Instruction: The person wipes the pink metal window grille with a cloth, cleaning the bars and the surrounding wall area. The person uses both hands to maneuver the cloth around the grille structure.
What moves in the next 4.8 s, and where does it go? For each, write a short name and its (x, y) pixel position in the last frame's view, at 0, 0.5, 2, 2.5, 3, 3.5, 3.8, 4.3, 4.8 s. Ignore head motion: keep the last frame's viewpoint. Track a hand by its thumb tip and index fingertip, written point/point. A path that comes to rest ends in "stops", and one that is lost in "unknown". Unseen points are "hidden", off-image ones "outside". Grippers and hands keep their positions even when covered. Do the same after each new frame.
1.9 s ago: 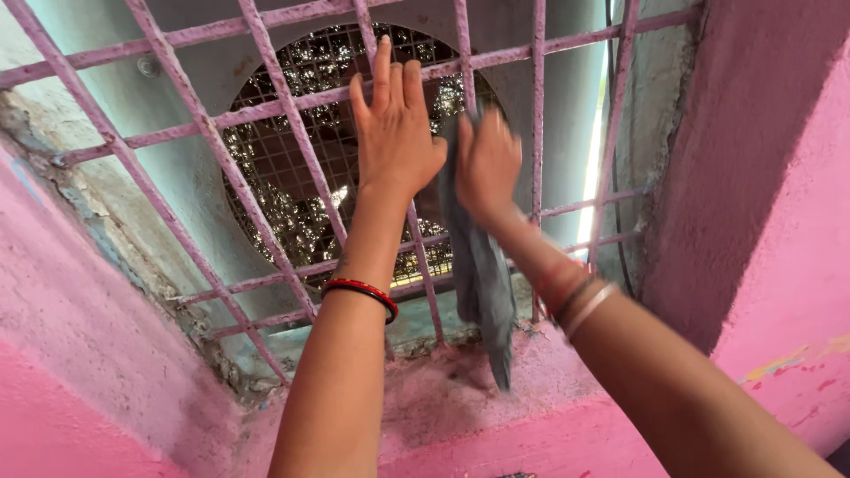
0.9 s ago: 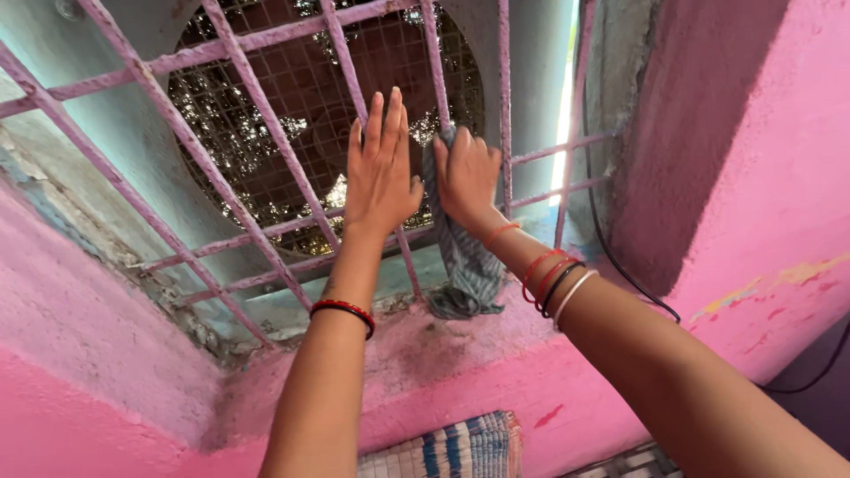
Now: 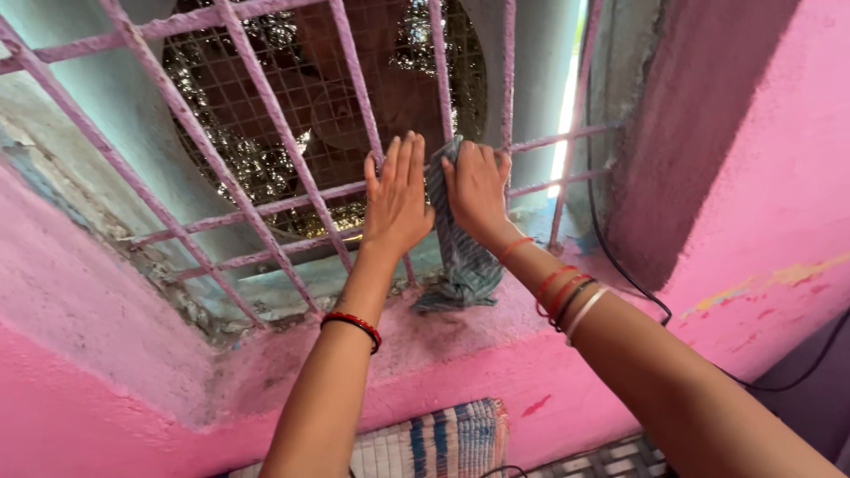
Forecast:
grey striped cloth: (461, 246) (513, 229) (542, 181) (556, 215) (582, 188) (480, 118) (503, 3) (497, 5) outside
left hand: (427, 202)/(417, 134) (448, 105)/(469, 36) (493, 47)/outside (494, 52)/outside (450, 72)/outside outside outside outside outside
right hand: (447, 159)/(459, 152) (495, 74)/(514, 74) (549, 109)/(567, 106) (552, 88)/(567, 91) (549, 5)/(568, 3) outside outside outside outside

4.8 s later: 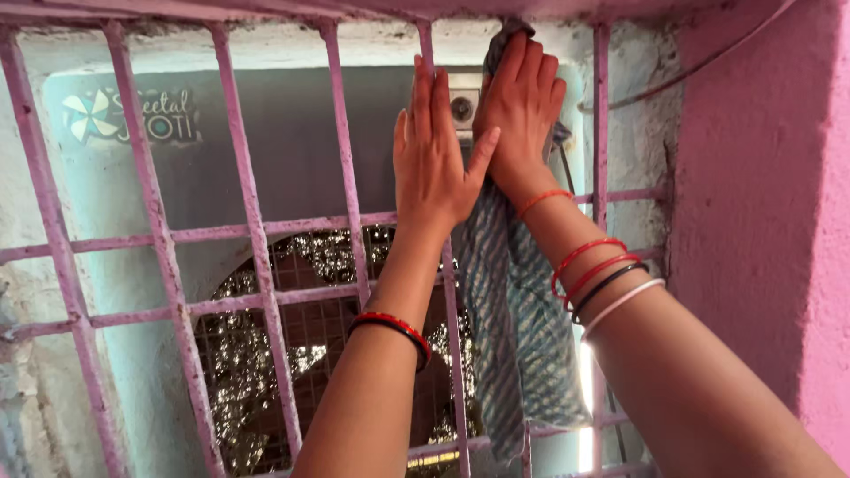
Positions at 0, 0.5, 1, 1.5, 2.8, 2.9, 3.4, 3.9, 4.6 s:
grey striped cloth: (511, 285) (509, 355) (517, 367) (460, 284) (452, 274) (449, 274) (461, 330) (458, 270) (457, 338)
left hand: (494, 128)/(436, 70) (493, 231)/(436, 164) (431, 291)/(411, 210) (385, 225)/(356, 156) (371, 222)/(342, 157) (374, 223)/(346, 156) (383, 229)/(344, 176) (390, 226)/(355, 174) (367, 265)/(339, 202)
right hand: (489, 79)/(521, 34) (505, 204)/(530, 165) (486, 221)/(498, 178) (436, 113)/(462, 94) (438, 89)/(446, 99) (435, 84)/(441, 90) (443, 182)/(464, 166) (442, 81)/(447, 90) (417, 186)/(426, 156)

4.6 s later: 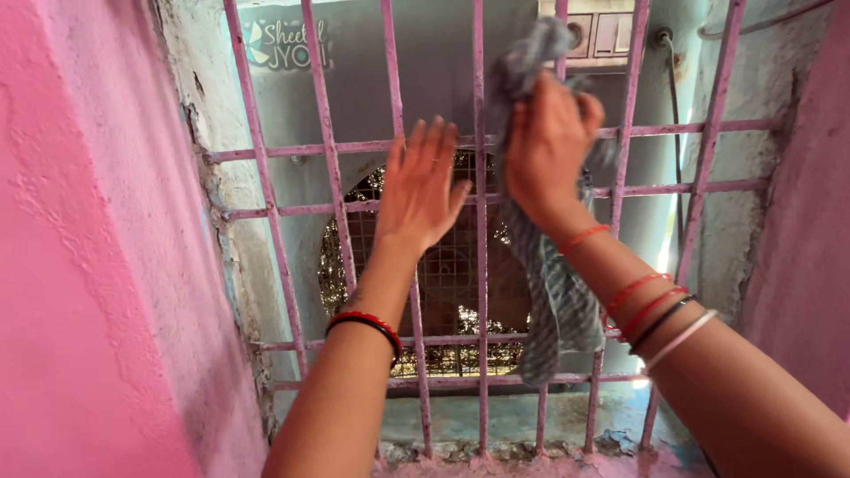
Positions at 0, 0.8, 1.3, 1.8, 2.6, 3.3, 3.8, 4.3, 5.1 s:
grey striped cloth: (549, 252) (488, 201) (489, 202) (483, 170) (433, 265) (420, 196) (424, 209) (424, 189) (507, 222)
left hand: (468, 183)/(448, 122) (407, 164)/(400, 99) (416, 137)/(389, 100) (409, 135)/(384, 98) (374, 171)/(339, 115) (369, 157)/(332, 109) (354, 123)/(333, 104) (352, 121)/(341, 102) (452, 192)/(433, 131)
right hand: (525, 107)/(539, 75) (472, 14)/(495, 6) (476, 48)/(499, 41) (477, 18)/(480, 23) (400, 117)/(419, 85) (399, 30)/(426, 15) (411, 46)/(427, 39) (410, 21)/(423, 15) (523, 109)/(530, 94)

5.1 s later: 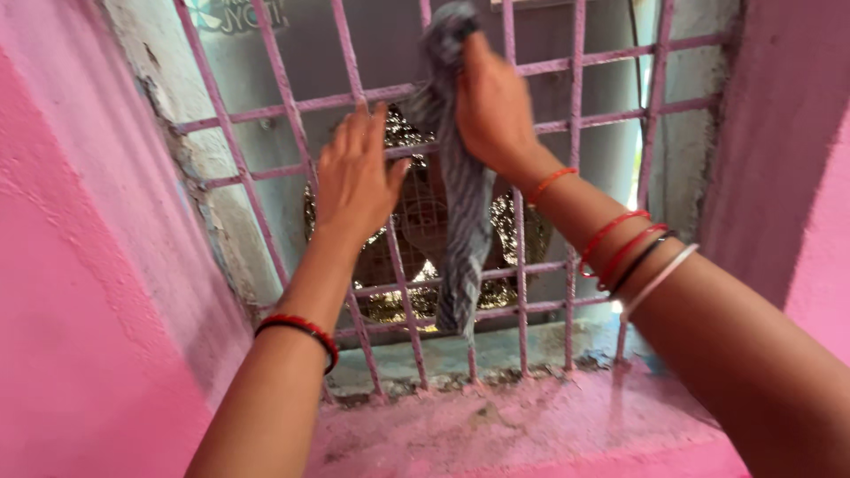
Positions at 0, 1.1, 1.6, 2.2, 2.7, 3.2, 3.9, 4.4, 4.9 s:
grey striped cloth: (461, 186) (589, 159) (582, 154) (636, 143) (642, 123) (632, 176) (643, 324) (587, 224) (609, 311)
left hand: (405, 162)/(377, 103) (520, 78)/(489, 3) (511, 80)/(488, 1) (566, 64)/outside (575, 25)/outside (574, 52)/outside (562, 251)/(559, 178) (533, 261)/(533, 224) (536, 300)/(535, 269)
right hand: (463, 72)/(468, 55) outside outside outside outside (634, 20)/outside (645, 269)/(633, 259) (592, 240)/(585, 218) (554, 315)/(570, 298)

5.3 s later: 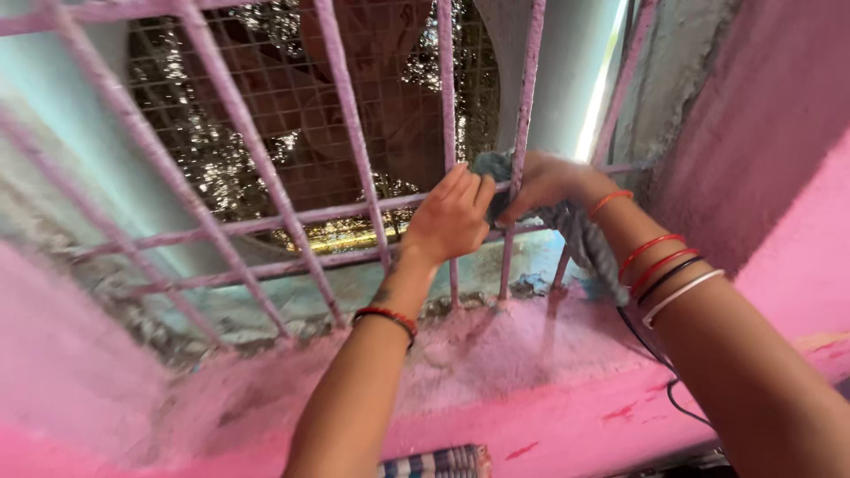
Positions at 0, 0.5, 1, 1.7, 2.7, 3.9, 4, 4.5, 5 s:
grey striped cloth: (564, 219) (554, 242) (469, 267) (515, 280) (474, 239) (442, 294) (440, 297) (464, 303) (470, 303)
left hand: (485, 216)/(486, 173) (411, 320)/(431, 258) (437, 284)/(440, 275) (429, 253)/(417, 213) (406, 252)/(397, 182) (382, 252)/(339, 196) (383, 249)/(341, 193) (393, 274)/(392, 217) (442, 262)/(439, 234)
right hand: (502, 223)/(506, 201) (541, 194)/(550, 185) (549, 231)/(536, 224) (499, 268)/(534, 222) (481, 228)/(469, 197) (398, 253)/(403, 238) (398, 233)/(401, 226) (481, 281)/(472, 253) (464, 236)/(459, 224)

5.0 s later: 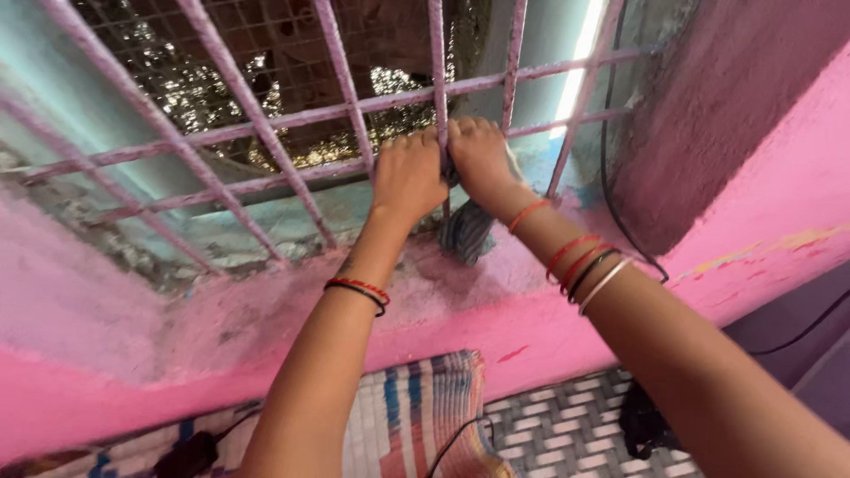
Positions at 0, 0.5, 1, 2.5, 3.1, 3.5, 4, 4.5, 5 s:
grey striped cloth: (467, 219) (463, 211) (510, 207) (570, 190) (563, 187) (573, 190) (605, 175) (592, 149) (597, 161)
left hand: (437, 176)/(433, 145) (441, 172)/(434, 121) (480, 175)/(479, 120) (503, 164)/(476, 118) (510, 162)/(481, 120) (504, 171)/(480, 121) (516, 162)/(542, 90) (525, 115)/(523, 51) (533, 136)/(544, 48)
right hand: (461, 148)/(455, 134) (464, 150)/(456, 117) (528, 163)/(528, 126) (609, 160)/(613, 108) (559, 132)/(566, 123) (556, 127)/(565, 116) (650, 112)/(647, 68) (572, 91)/(588, 70) (586, 70)/(599, 55)

